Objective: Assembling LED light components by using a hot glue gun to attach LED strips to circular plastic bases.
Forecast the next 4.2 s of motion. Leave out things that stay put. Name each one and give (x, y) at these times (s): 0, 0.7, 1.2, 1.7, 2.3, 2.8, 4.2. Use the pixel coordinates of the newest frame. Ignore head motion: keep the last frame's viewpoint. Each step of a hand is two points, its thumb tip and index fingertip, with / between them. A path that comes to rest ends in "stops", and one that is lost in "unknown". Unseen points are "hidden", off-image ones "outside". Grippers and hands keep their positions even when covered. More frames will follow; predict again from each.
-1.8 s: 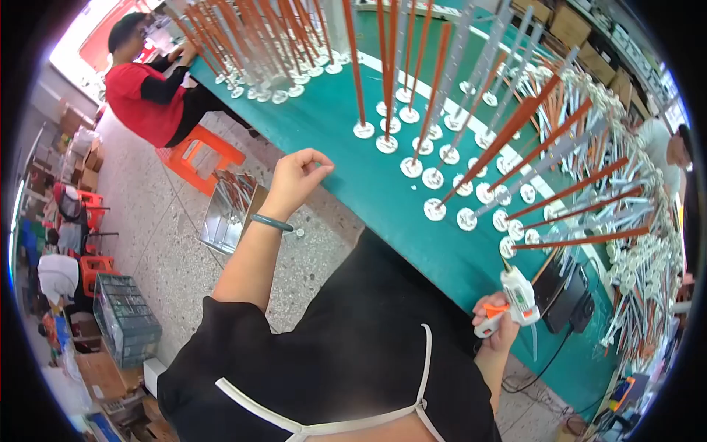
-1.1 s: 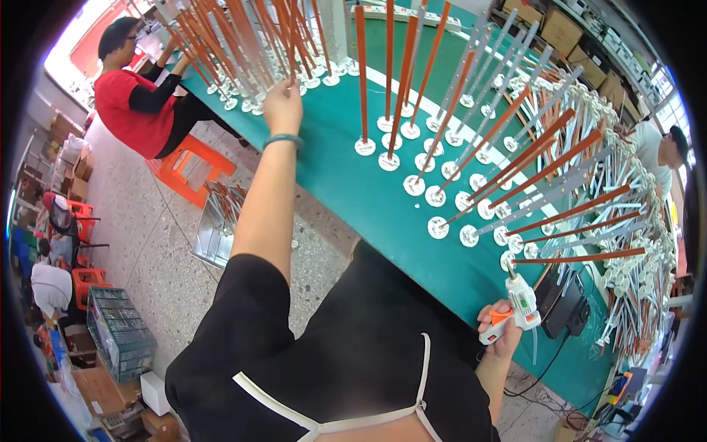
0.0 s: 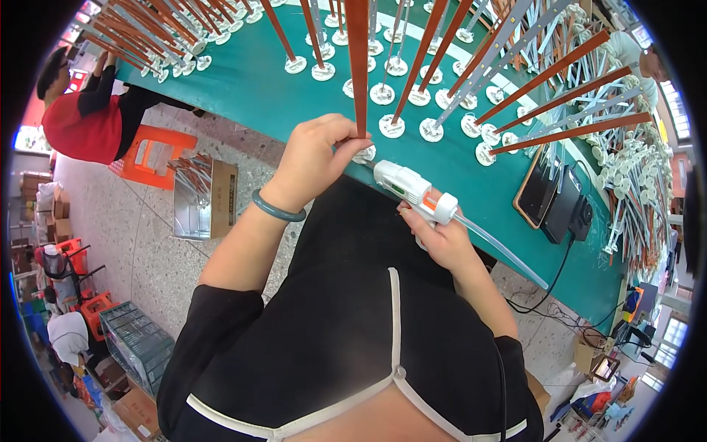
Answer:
LED strip on round white base: (358, 61) (370, 61) (369, 65) (381, 63) (341, 59) (339, 63) (295, 65)
left hand: (362, 142)/(364, 134) (366, 140)/(359, 136) (367, 139)/(358, 135) (369, 139)/(363, 134) (360, 135)/(362, 132) (360, 140)/(365, 138) (351, 133)/(356, 132)
right hand: (406, 213)/(407, 207) (401, 200)/(404, 194) (400, 199)/(405, 194) (402, 201)/(405, 192) (408, 200)/(405, 194) (402, 200)/(402, 191) (410, 199)/(407, 196)

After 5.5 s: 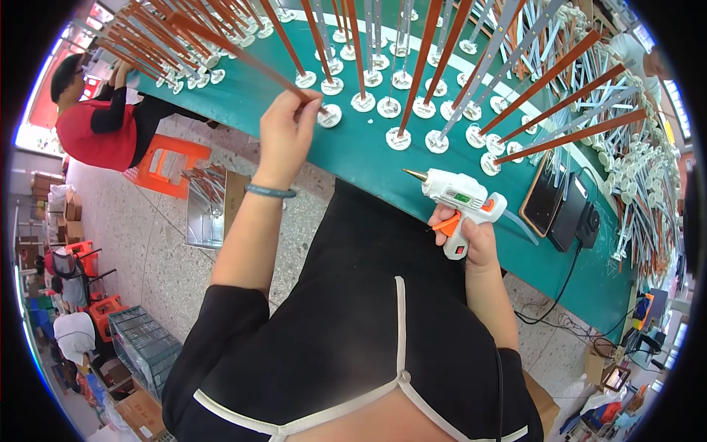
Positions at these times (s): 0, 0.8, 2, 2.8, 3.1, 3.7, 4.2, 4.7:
white hot glue gun with orange trigger: (462, 199) (465, 196) (463, 189) (468, 198) (458, 198) (415, 190) (409, 185) (406, 184)
LED strip on round white base: (252, 63) (317, 36) stops
LED strip on round white base: hidden hidden hidden (185, 76) (277, 97) (363, 73) stops
left hand: (315, 101)/(316, 95) (322, 93)/(310, 77) (213, 252)/(209, 246) (226, 86)/(229, 89) (338, 142)/(342, 134) (363, 142)/(359, 137) stops
right hand: (466, 220)/(444, 209) (465, 221)/(448, 208) (464, 214)/(449, 205) (467, 221)/(453, 209) (452, 224)/(440, 204) (407, 213)/(408, 208) (398, 206)/(401, 199) (395, 204)/(400, 194)

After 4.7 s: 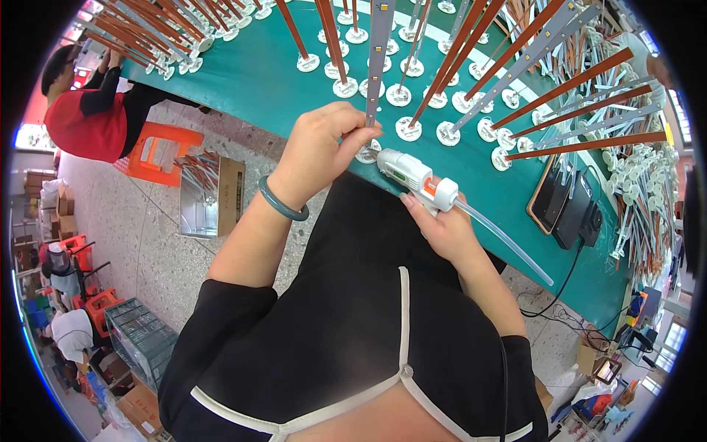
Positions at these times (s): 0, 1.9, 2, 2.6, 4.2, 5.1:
white hot glue gun with orange trigger: (416, 178) (421, 180) (421, 180) (421, 180) hidden (483, 190)
LED strip on round white base: (377, 61) (344, 46) (344, 46) (345, 51) (331, 50) (211, 31)
left hand: (375, 132)/(370, 128) (372, 132)/(379, 128) (372, 132)/(379, 128) (367, 131)/(376, 127) (364, 126)/(373, 122) (275, 70)/(275, 67)

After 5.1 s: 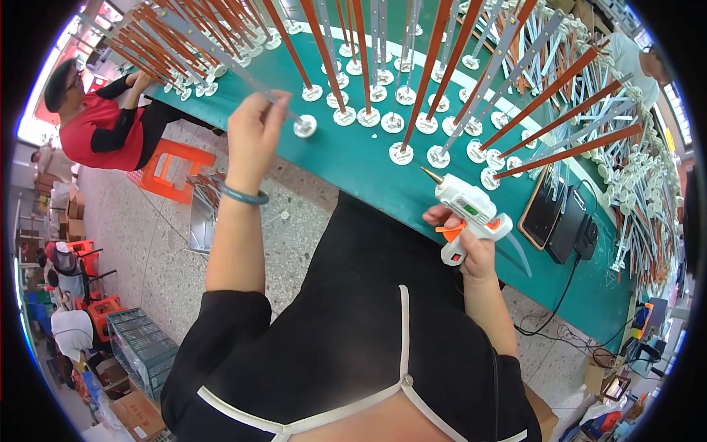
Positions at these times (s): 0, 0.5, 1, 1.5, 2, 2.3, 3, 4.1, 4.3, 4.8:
white hot glue gun with orange trigger: (470, 207) (476, 209) (471, 212) (472, 210) (472, 214) (449, 210) (400, 194) (397, 190) (397, 190) (406, 190)
LED strip on round white base: (226, 61) (300, 4) (307, 8) (307, 8) (307, 8) (307, 8) hidden hidden hidden hidden
LED strip on round white base: hidden hidden (253, 8) (252, 3) (177, 47) (291, 75) (326, 89) (329, 88) (339, 82) (339, 77)
left hand: (282, 99)/(282, 96) (309, 22)/(305, 23) (320, 36)/(316, 31) (261, 7)/(247, 8) (217, 59)/(219, 59) (331, 135)/(332, 124) (348, 147)/(342, 144) (346, 147)/(347, 141) (348, 149)/(349, 143) (346, 147)/(355, 142)
right hand: (467, 235)/(449, 222) (467, 232)/(455, 222) (462, 236)/(451, 224) (462, 233)/(450, 223) (464, 237)/(448, 225) (440, 233)/(432, 217) (394, 213)/(396, 208) (389, 206)/(392, 201) (388, 207)/(392, 200) (396, 209)/(395, 196)

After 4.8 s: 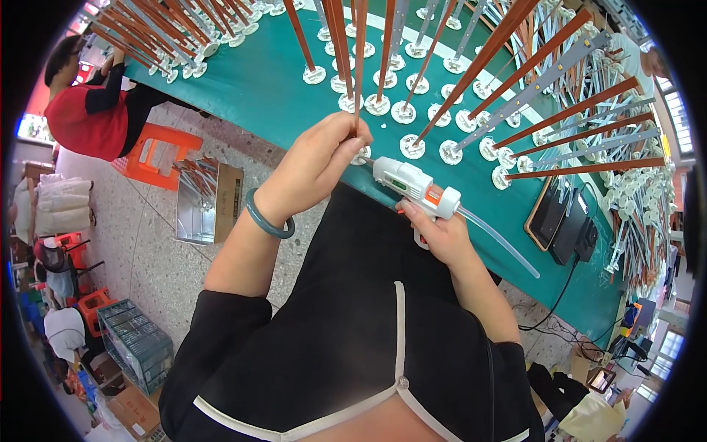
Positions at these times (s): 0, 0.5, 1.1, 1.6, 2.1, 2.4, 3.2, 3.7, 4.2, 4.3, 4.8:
white hot glue gun with orange trigger: (415, 186) (417, 188) (412, 189) (413, 190) (415, 188) (415, 187) (418, 185) (418, 188) (462, 202) (462, 216) (495, 211)
LED strip on round white base: (360, 61) (353, 69) (362, 66) (356, 69) (356, 69) (357, 71) (328, 68) (320, 62) (316, 85) (287, 74) (351, 42)
left hand: (357, 139)/(366, 133) (357, 137)/(371, 135) (359, 140)/(375, 138) (359, 138)/(374, 136) (360, 139)/(373, 138) (359, 135)/(373, 134) (350, 126)/(367, 124) (348, 126)/(367, 122) (343, 132)/(362, 126) (324, 117)/(341, 108) (359, 96)/(368, 88)
right hand: (405, 206)/(403, 191) (408, 208)/(406, 193) (402, 207)/(405, 200) (403, 208)/(406, 203) (406, 207)/(407, 200) (406, 207)/(406, 198) (405, 207)/(405, 194) (407, 208)/(408, 199) (484, 224)/(433, 191) (481, 242)/(432, 225) (492, 236)/(470, 219)

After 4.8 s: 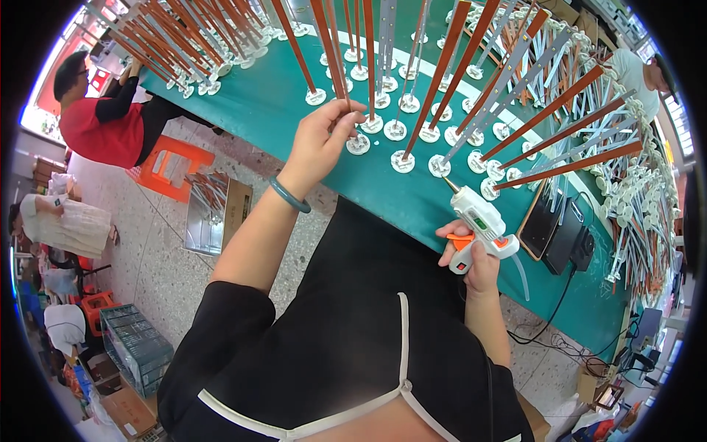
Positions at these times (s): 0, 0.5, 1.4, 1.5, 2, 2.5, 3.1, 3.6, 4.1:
white hot glue gun with orange trigger: (482, 219) (482, 219) (482, 240) (487, 240) (500, 243) (483, 235) (434, 226) (431, 219) (431, 219)
LED strip on round white base: hidden hidden hidden hidden (213, 23) (278, 105) (407, 106) (412, 107) (425, 108)
left hand: (353, 114)/(362, 107) (351, 140)/(344, 107) (229, 278)/(222, 266) (227, 218)/(221, 213) (241, 33)/(234, 35) (339, 175)/(338, 167) (394, 174)/(388, 166) (394, 173)/(387, 165) (395, 178)/(389, 172)
right hand: (479, 242)/(458, 228) (474, 240)/(457, 227) (467, 263)/(460, 248) (475, 266)/(465, 250) (486, 266)/(479, 249) (479, 259)/(464, 240) (425, 246)/(425, 238) (421, 237)/(422, 231) (421, 235)/(424, 230)

